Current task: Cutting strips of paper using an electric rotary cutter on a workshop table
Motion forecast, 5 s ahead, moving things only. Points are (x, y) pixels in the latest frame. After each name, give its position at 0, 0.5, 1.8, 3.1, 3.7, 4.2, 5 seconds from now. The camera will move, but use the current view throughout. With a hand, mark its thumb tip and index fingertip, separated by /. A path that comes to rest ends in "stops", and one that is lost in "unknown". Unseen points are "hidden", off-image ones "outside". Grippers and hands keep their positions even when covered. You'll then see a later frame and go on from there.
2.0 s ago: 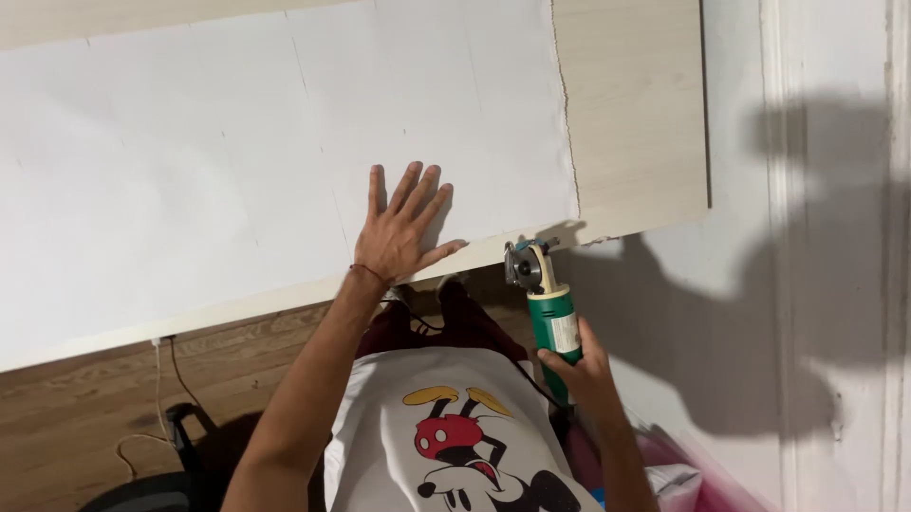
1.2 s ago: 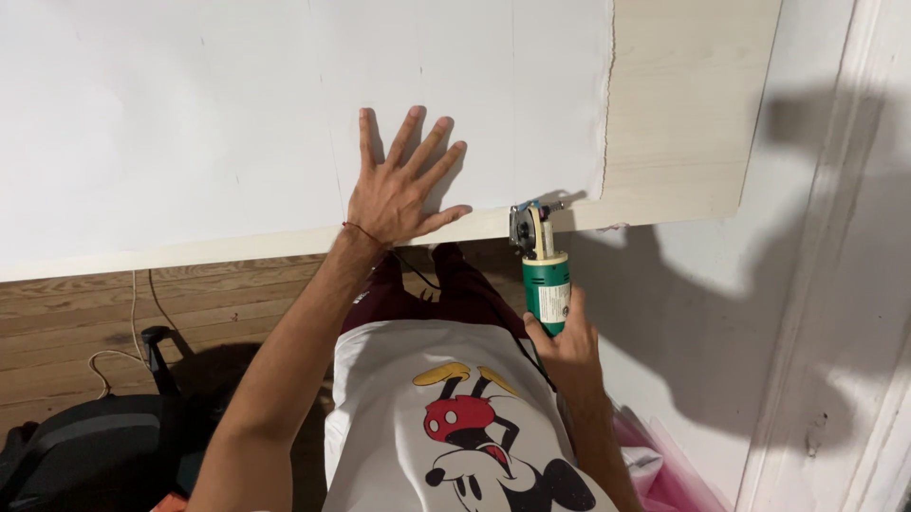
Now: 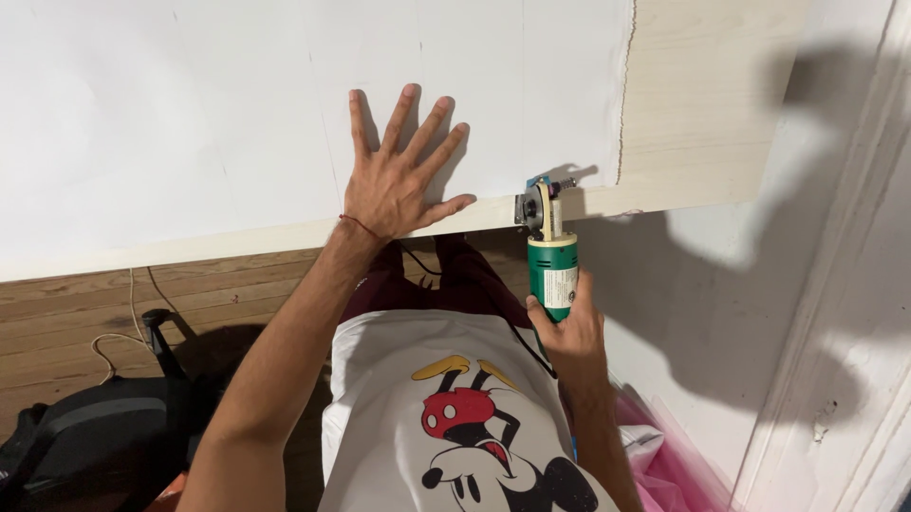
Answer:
green electric rotary cutter: (551, 262) (553, 258) (551, 232) (553, 191) (555, 167) (560, 146) (563, 115)
right hand: (532, 301)/(558, 286) (533, 297)/(558, 280) (523, 271)/(561, 243) (524, 222)/(571, 191) (525, 197)/(574, 168) (528, 178)/(574, 148) (537, 151)/(578, 121)

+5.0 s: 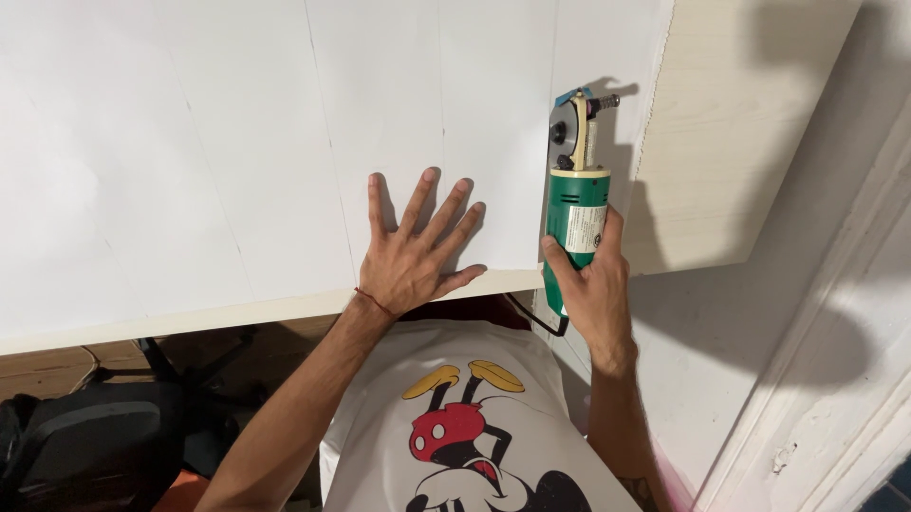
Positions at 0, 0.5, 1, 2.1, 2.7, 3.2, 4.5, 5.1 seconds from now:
green electric rotary cutter: (576, 199) (580, 178) (582, 159) (586, 120) (590, 105) (593, 87) (605, 41) (691, 86)
right hand: (549, 236)/(589, 202) (542, 221)/(589, 186) (550, 202)/(591, 169) (557, 164)/(599, 134) (553, 151)/(596, 121) (557, 133)/(600, 102) (571, 85)/(612, 52) (678, 133)/(676, 90)

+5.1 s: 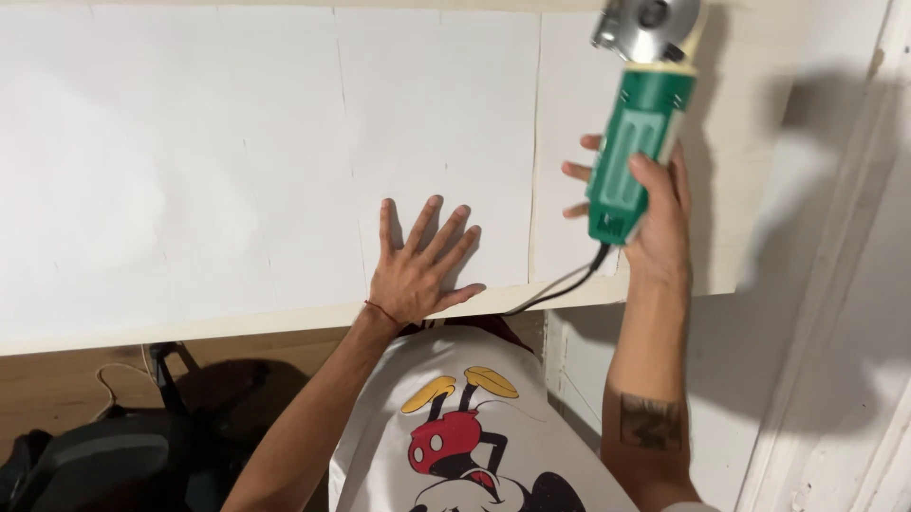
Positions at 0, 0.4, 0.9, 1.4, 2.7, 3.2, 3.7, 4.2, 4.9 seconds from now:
green electric rotary cutter: (643, 117) (743, 310) (653, 349) (625, 337) (629, 326) (629, 320) (629, 313) (631, 308) (634, 297)
large white paper sheet: (270, 166) (273, 174) (322, 197) stops
wide white paper strip: (569, 131) (569, 131) (535, 123) (530, 139) (552, 169) stops
left hand: (486, 285)/(480, 229) (473, 281)/(466, 227) (562, 274)/(567, 229) (569, 276)/(568, 233) (572, 281)/(569, 231) (572, 281)/(568, 230) (573, 281)/(570, 233) stops
right hand: (635, 154)/(633, 122) (726, 362)/(716, 298) (642, 378)/(654, 350) (608, 370)/(631, 339) (615, 357)/(633, 337) (614, 352)/(634, 330) (615, 345)/(636, 325) (615, 340)/(636, 320) (614, 331)/(642, 301)

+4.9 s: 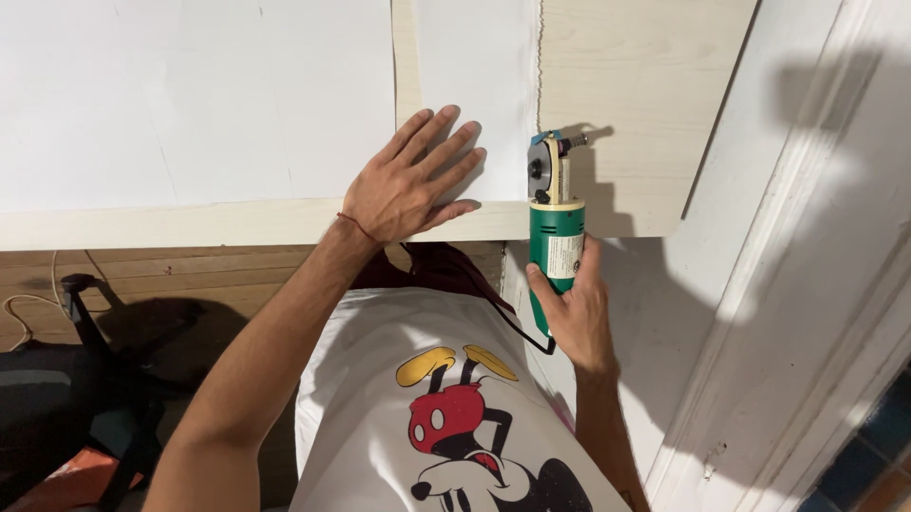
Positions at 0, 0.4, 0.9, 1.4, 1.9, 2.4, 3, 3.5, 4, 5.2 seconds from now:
green electric rotary cutter: (555, 230) (556, 221) (559, 209) (559, 195) (560, 182) (563, 168) (566, 148) (567, 151) (564, 167) (565, 147)
right hand: (527, 268)/(567, 236) (527, 260)/(569, 227) (530, 247)/(571, 216) (535, 231)/(573, 202) (535, 218)/(574, 191) (540, 203)/(578, 175) (543, 188)/(582, 158) (537, 195)/(576, 161) (544, 209)/(580, 177) (541, 190)/(578, 156)

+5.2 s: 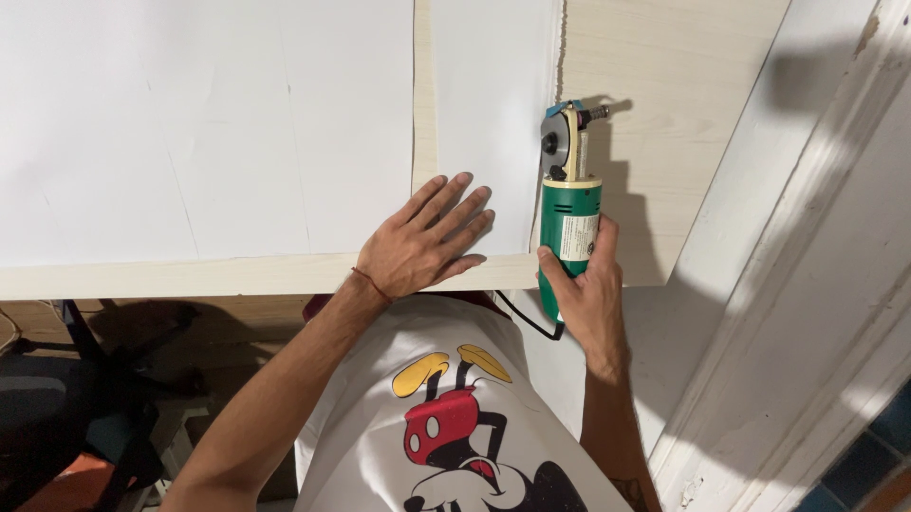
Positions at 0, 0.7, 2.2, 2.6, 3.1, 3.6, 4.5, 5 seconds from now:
green electric rotary cutter: (569, 209) (574, 193) (579, 152) (581, 140) (583, 123) (585, 104) (589, 74) (588, 62)
right hand: (545, 249)/(581, 217) (551, 233)/(588, 201) (556, 197)/(593, 164) (556, 186)/(596, 155) (555, 170)/(597, 139) (553, 154)/(594, 121) (559, 127)/(595, 98) (558, 118)/(595, 86)

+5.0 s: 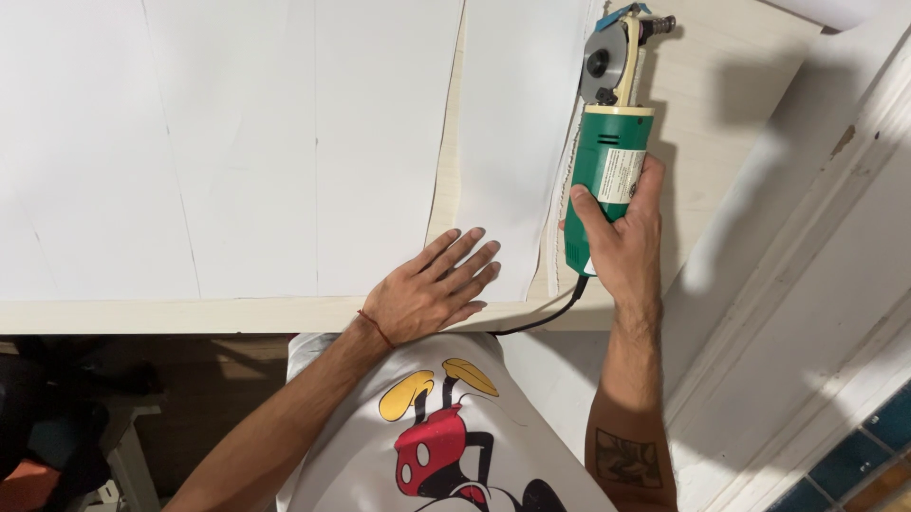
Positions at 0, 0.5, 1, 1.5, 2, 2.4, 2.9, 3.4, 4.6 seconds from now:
green electric rotary cutter: (611, 139) (608, 139) (606, 159) (604, 159) (608, 147) (609, 140) (612, 124) (617, 110) (693, 327)
left hand: (490, 307)/(500, 266) (541, 257)/(566, 179) (544, 185)/(537, 67) (545, 185)/(542, 70) (544, 184)/(541, 68) (541, 187)/(542, 72) (543, 186)/(541, 72) (536, 190)/(539, 79) (484, 80)/outside
right hand: (577, 187)/(613, 161) (577, 190)/(617, 148) (576, 204)/(610, 176) (574, 205)/(609, 176) (575, 194)/(611, 166) (576, 187)/(612, 160) (577, 174)/(615, 144) (583, 159)/(621, 130) (670, 371)/(663, 305)

